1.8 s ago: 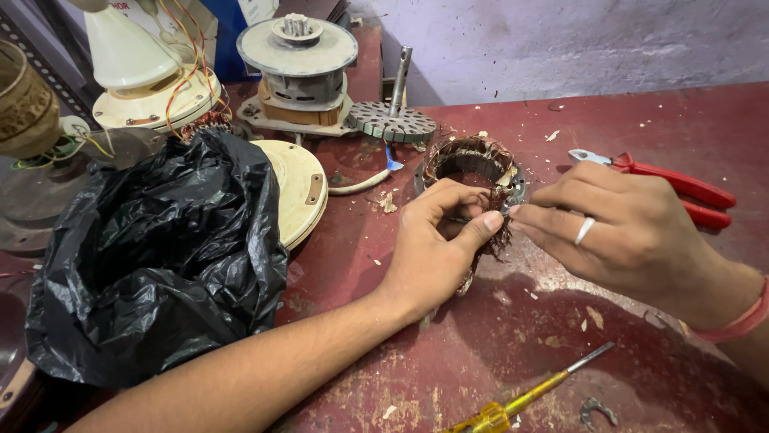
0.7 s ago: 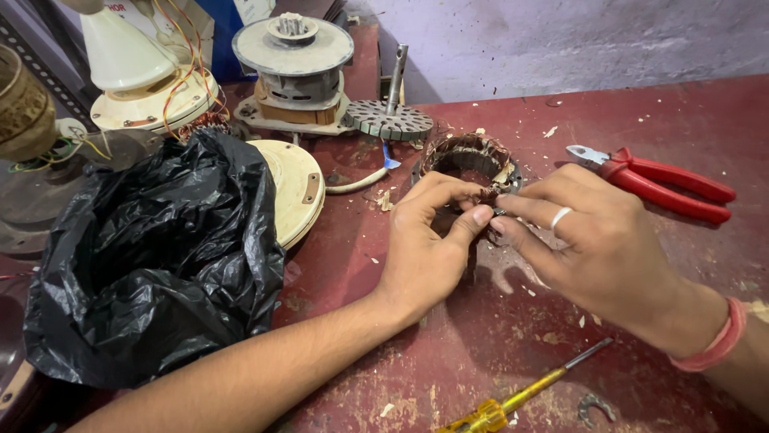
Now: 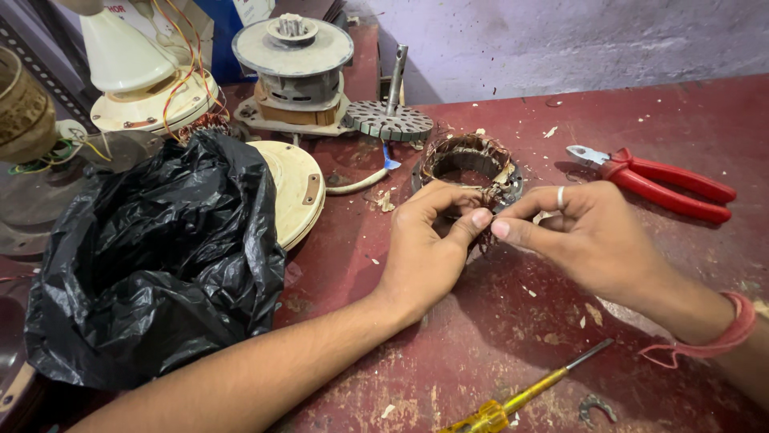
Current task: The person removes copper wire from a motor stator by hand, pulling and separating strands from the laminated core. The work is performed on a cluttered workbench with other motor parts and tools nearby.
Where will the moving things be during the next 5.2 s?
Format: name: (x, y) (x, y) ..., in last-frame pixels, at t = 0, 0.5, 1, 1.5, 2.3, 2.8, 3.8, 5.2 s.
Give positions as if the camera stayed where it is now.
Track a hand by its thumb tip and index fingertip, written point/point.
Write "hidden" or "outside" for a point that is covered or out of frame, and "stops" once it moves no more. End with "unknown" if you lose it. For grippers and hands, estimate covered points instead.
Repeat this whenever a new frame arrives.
left hand: (483, 213)/(481, 200) (480, 202)/(482, 192) (471, 195)/(477, 185) (482, 200)/(486, 187) stops
right hand: (507, 230)/(498, 228) (513, 220)/(504, 188) (512, 226)/(497, 193) (513, 219)/(503, 183) (515, 219)/(504, 187) (512, 221)/(503, 199) (513, 220)/(504, 184) (509, 223)/(498, 186)

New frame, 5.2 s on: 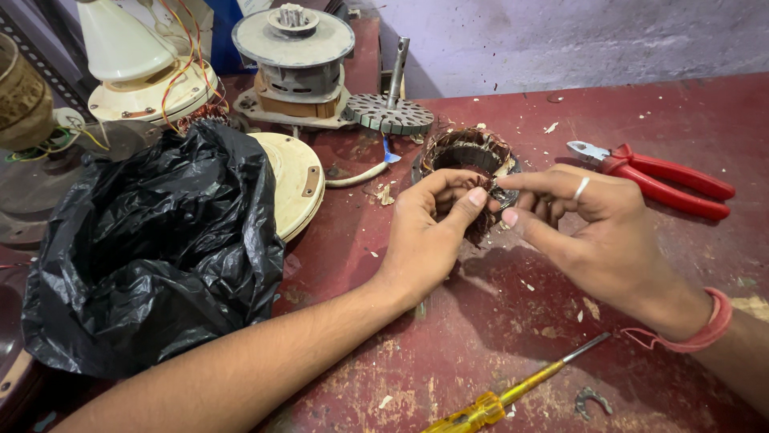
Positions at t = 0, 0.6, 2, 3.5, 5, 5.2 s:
right hand: (511, 220)/(501, 183) (509, 220)/(499, 184) (510, 210)/(501, 183) (507, 216)/(499, 174) (495, 215)/(489, 186) (497, 216)/(489, 180)

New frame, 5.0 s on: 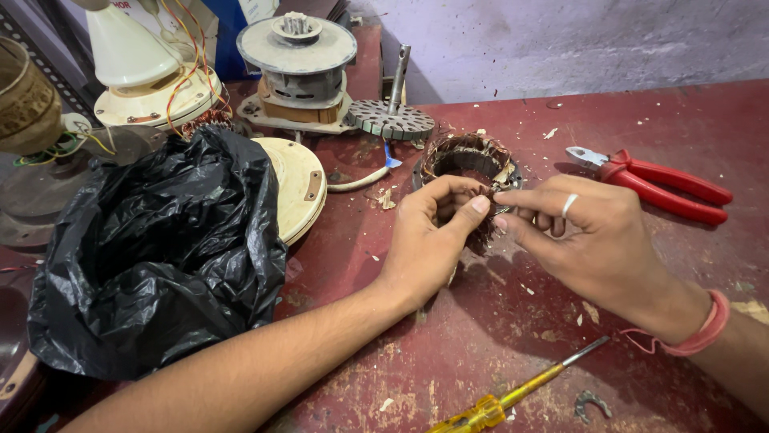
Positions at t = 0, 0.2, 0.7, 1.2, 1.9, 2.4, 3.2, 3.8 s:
bundle of copper wire strands: (481, 215) (482, 216) (488, 222) (496, 227) (491, 236) (489, 222) (464, 217) (479, 206)
left hand: (484, 202)/(488, 195) (485, 201)/(489, 196) (490, 205)/(489, 196) (489, 198)/(489, 198) (498, 206)/(498, 212) (498, 215)/(497, 201) (478, 205)/(476, 218) (493, 200)/(486, 214)
right hand: (504, 224)/(499, 195) (506, 224)/(499, 189) (507, 218)/(505, 193) (518, 217)/(513, 217) (512, 224)/(510, 221) (524, 208)/(518, 206) (500, 226)/(497, 204) (516, 198)/(510, 202)

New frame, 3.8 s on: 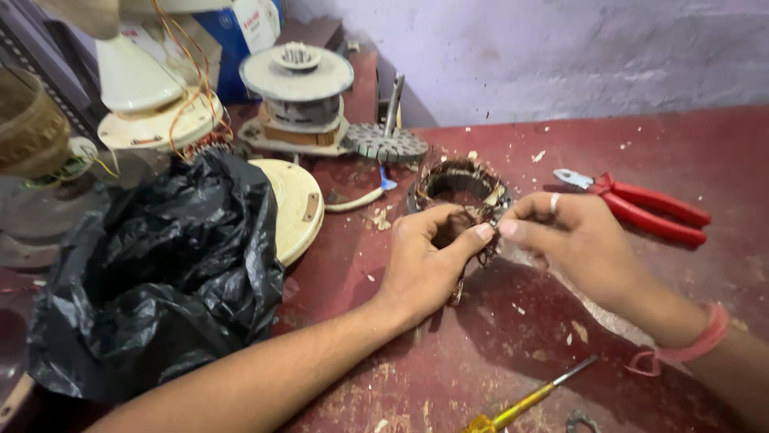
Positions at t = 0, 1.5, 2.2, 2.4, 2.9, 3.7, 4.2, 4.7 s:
bundle of copper wire strands: (471, 235) (486, 258) (488, 260) (495, 262) (477, 255) (472, 249) (485, 258) (485, 256)
left hand: (484, 229)/(479, 243) (501, 254)/(493, 260) (498, 249)/(491, 264) (503, 255)/(495, 259) (480, 234)/(479, 252) (478, 234)/(479, 245) (497, 244)/(491, 254) (485, 236)/(487, 250)
right hand: (506, 227)/(501, 230) (520, 255)/(526, 255) (529, 264)/(528, 254) (522, 256)/(518, 255) (507, 281)/(502, 258) (515, 272)/(504, 228) (519, 264)/(518, 247) (520, 266)/(514, 232)

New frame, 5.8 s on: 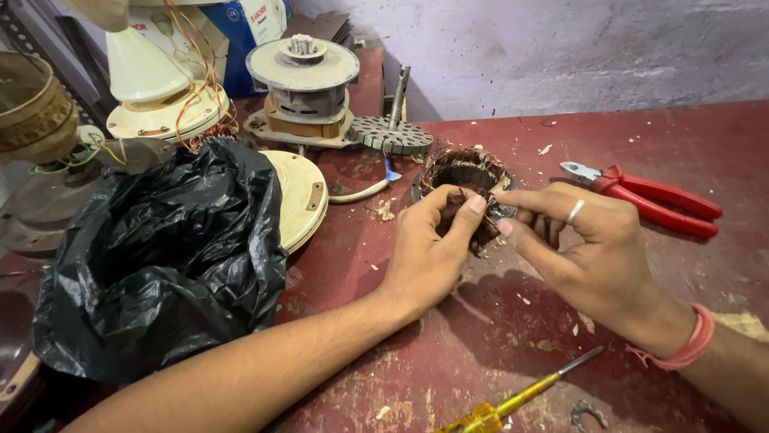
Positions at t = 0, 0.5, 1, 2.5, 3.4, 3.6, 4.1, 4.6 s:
left hand: (478, 199)/(483, 212) (487, 215)/(489, 218) (484, 213)/(481, 221) (478, 207)/(479, 219) (494, 218)/(492, 224) (493, 218)/(494, 222) (482, 209)/(483, 220) (480, 207)/(482, 215)
right hand: (508, 226)/(503, 196) (512, 225)/(509, 214) (513, 225)/(505, 198) (511, 232)/(502, 205) (515, 219)/(507, 217) (514, 218)/(504, 213) (509, 231)/(500, 208) (510, 235)/(499, 200)

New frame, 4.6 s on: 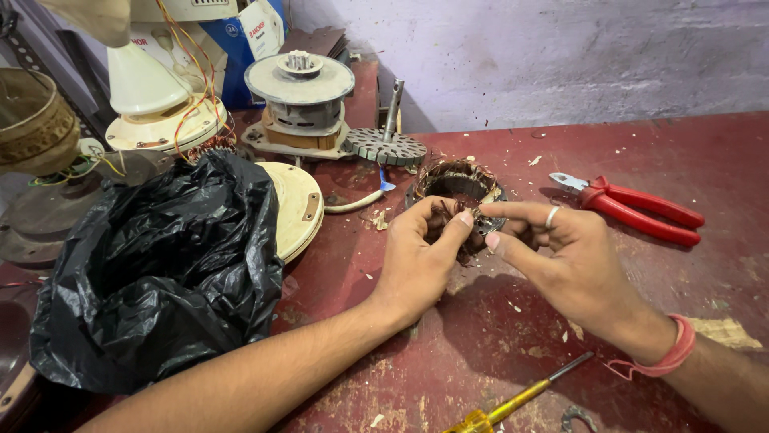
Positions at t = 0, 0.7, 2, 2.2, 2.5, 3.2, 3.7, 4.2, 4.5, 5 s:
bundle of copper wire strands: (457, 226) (455, 227) (458, 233) (460, 234) (467, 238) (470, 233) (468, 243) (460, 238) (456, 236) (473, 244)
left hand: (467, 215)/(470, 223) (465, 215)/(469, 223) (461, 227)/(470, 226) (463, 228)/(469, 230) (469, 233)/(473, 241) (465, 228)/(471, 233) (478, 239)/(479, 236) (466, 230)/(470, 230) (457, 224)/(465, 223) (475, 239)/(478, 239)
right hand: (496, 242)/(485, 209) (496, 244)/(484, 218) (493, 244)/(480, 215) (494, 244)/(479, 220) (502, 244)/(489, 224) (502, 241)/(493, 222) (494, 247)/(506, 240) (507, 226)/(502, 211) (491, 247)/(486, 228) (496, 248)/(495, 260)

